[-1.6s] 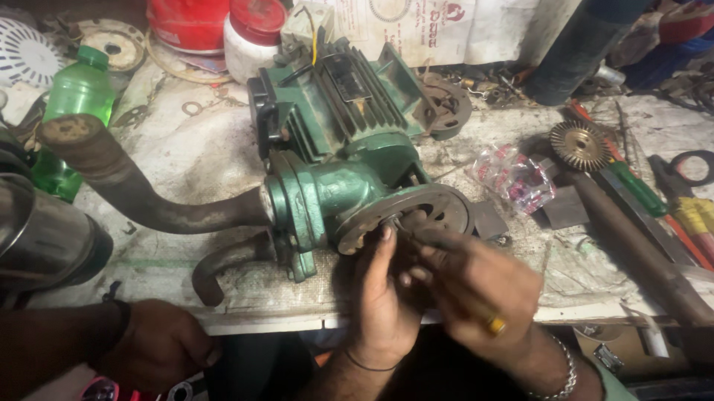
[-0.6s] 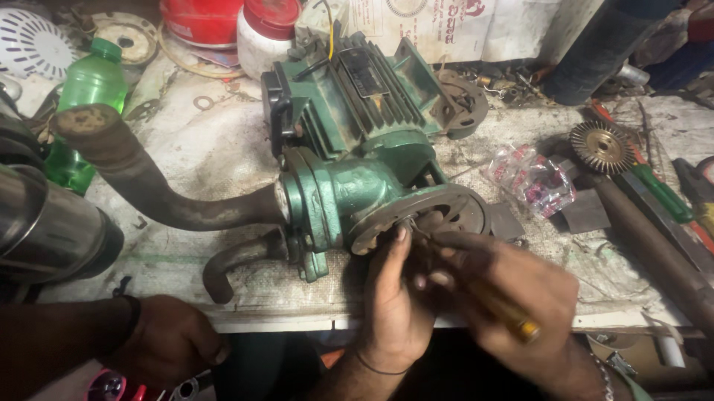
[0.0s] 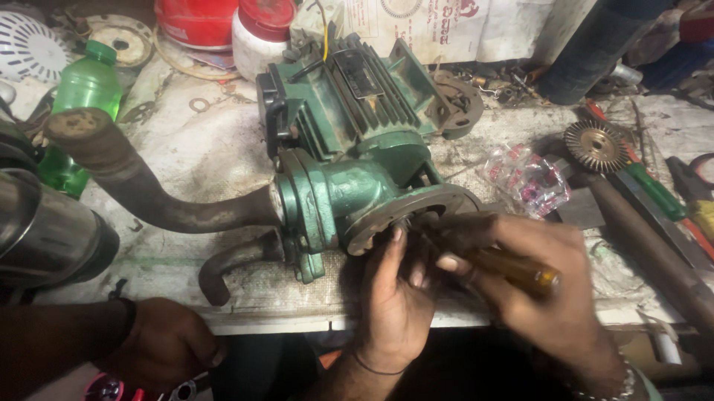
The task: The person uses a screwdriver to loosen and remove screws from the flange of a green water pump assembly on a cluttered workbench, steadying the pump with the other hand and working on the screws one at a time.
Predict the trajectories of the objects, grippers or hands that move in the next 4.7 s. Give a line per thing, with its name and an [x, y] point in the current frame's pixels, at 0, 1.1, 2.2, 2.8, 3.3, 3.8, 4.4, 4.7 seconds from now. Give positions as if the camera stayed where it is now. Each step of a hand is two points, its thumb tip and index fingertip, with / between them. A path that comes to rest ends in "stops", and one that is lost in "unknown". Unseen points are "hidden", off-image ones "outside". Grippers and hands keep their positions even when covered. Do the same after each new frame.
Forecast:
yellow-handled screwdriver: [489, 258] [469, 213] [464, 241] [463, 237] [465, 239] [465, 238] [466, 231] [460, 232]
left hand: [395, 233]/[420, 223] [394, 232]/[408, 253] [388, 241]/[408, 220] [387, 240]/[403, 220] [388, 242]/[408, 222] stops
right hand: [447, 260]/[450, 231] [439, 237]/[447, 224] [438, 246]/[443, 223] [434, 243]/[435, 230] [429, 243]/[432, 226] [430, 246]/[432, 231] [431, 242]/[439, 232] [432, 237]/[436, 216]

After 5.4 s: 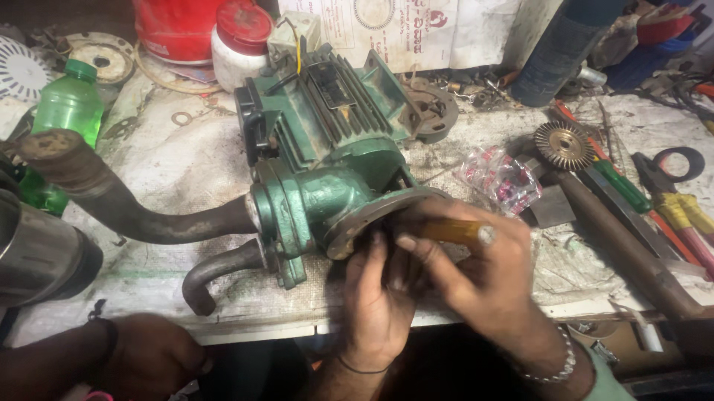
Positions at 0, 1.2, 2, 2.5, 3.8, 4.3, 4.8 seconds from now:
yellow-handled screwdriver: [443, 231] [448, 235] [441, 234] [440, 231] [450, 215] [449, 224] [454, 248]
left hand: [372, 250]/[395, 250] [376, 235]/[396, 249] [375, 238]/[406, 241] [379, 237]/[400, 249] [382, 228]/[397, 259] stops

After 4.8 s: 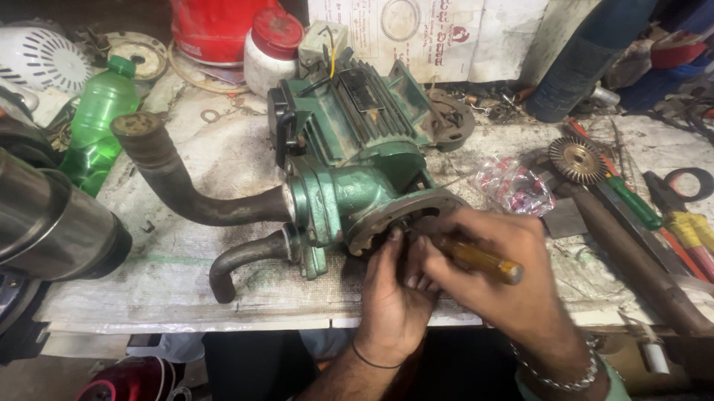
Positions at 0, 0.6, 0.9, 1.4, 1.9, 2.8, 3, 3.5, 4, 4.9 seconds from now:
yellow-handled screwdriver: [466, 253] [463, 264] [468, 258] [465, 242] [454, 237] [462, 225] [468, 225] [463, 228] [467, 223] [470, 228]
right hand: [428, 252]/[432, 226] [429, 266]/[427, 237] [436, 263]/[429, 236] [431, 250]/[433, 227] [422, 240]/[427, 222] [427, 235]/[433, 219] [428, 236]/[434, 217] [426, 232]/[433, 214] stops

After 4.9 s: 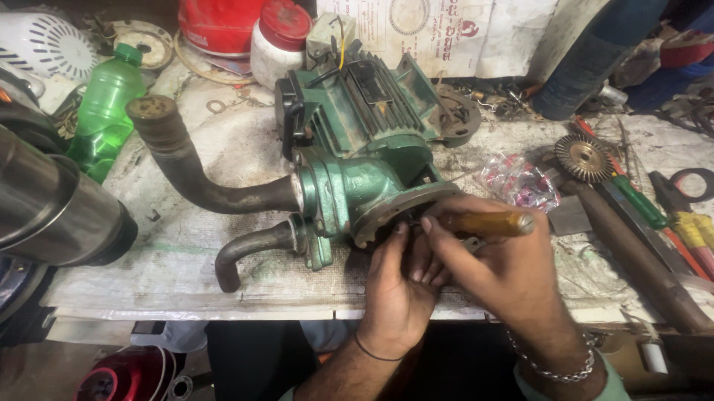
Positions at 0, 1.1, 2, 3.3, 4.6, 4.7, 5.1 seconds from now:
yellow-handled screwdriver: [474, 224] [473, 224] [470, 213] [475, 214] [482, 226] [483, 210] [513, 218]
left hand: [400, 225]/[411, 258] [398, 226]/[413, 256] [399, 224]/[412, 259] [398, 225]/[414, 269] [402, 224]/[414, 258] [403, 226]/[417, 251] [403, 225]/[432, 229]
right hand: [430, 225]/[433, 211] [428, 228]/[431, 213] [432, 218]/[437, 208] [435, 218]/[440, 206] [433, 233]/[429, 218] [438, 221]/[445, 207] [459, 236]/[462, 211]

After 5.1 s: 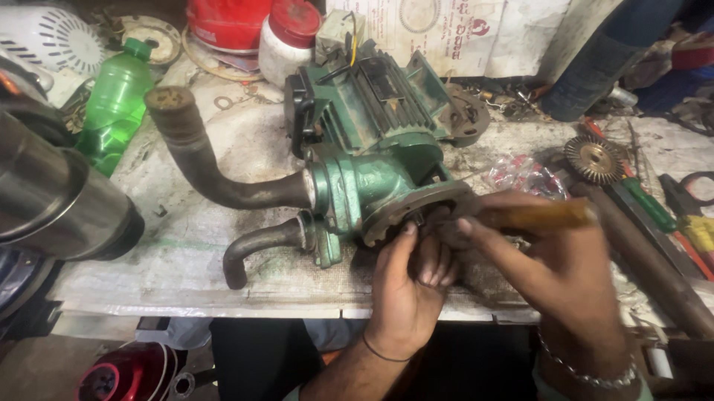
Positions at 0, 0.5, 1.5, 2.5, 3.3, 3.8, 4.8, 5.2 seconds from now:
yellow-handled screwdriver: [522, 218] [519, 282] [489, 265] [484, 259] [490, 253] [485, 259] [462, 288] [483, 284]
left hand: [409, 224]/[439, 229] [410, 224]/[455, 212] [410, 226]/[451, 214] [408, 227]/[447, 214] [407, 225]/[437, 235] [407, 228]/[443, 218] [404, 230]/[437, 224] [405, 227]/[444, 216]
right hand: [466, 236]/[470, 211] [485, 281]/[473, 248] [464, 270]/[456, 236] [452, 252]/[446, 227] [455, 251]/[453, 225] [454, 253]/[450, 224] [433, 271]/[454, 257] [454, 261]/[469, 256]

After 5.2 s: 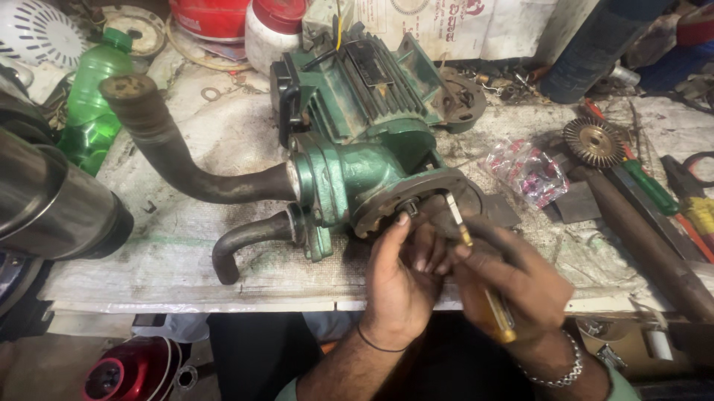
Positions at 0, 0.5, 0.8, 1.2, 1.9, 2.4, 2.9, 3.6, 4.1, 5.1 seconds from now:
yellow-handled screwdriver: [480, 273] [501, 270] [483, 286] [529, 268] [502, 266] [503, 258] [506, 272] [489, 235] [482, 250] [469, 266]
right hand: [451, 250]/[465, 245] [469, 248]/[466, 238] [452, 268]/[460, 258] [490, 245]/[521, 238] [466, 247]/[489, 233] [470, 235]/[489, 223] [463, 252]/[474, 227] [447, 232]/[451, 207] [437, 235]/[442, 208] [422, 255]/[438, 216]

